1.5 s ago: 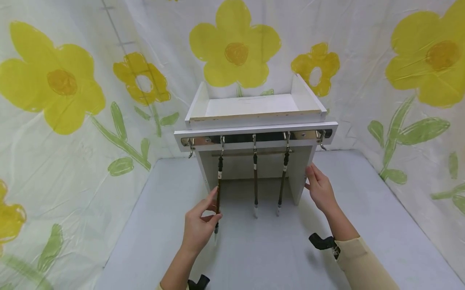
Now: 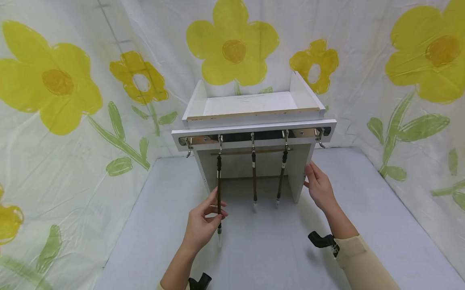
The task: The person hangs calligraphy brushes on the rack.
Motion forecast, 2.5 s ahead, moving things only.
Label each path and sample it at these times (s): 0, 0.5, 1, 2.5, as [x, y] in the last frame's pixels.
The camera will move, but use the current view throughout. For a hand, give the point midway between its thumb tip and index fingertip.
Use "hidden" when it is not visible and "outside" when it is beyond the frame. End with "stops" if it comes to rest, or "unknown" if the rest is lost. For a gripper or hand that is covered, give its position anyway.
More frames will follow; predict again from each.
brown calligraphy brush: [219, 197] [219, 197] [217, 198] [224, 188]
left hand: [218, 201] [217, 199] [219, 201] [227, 192]

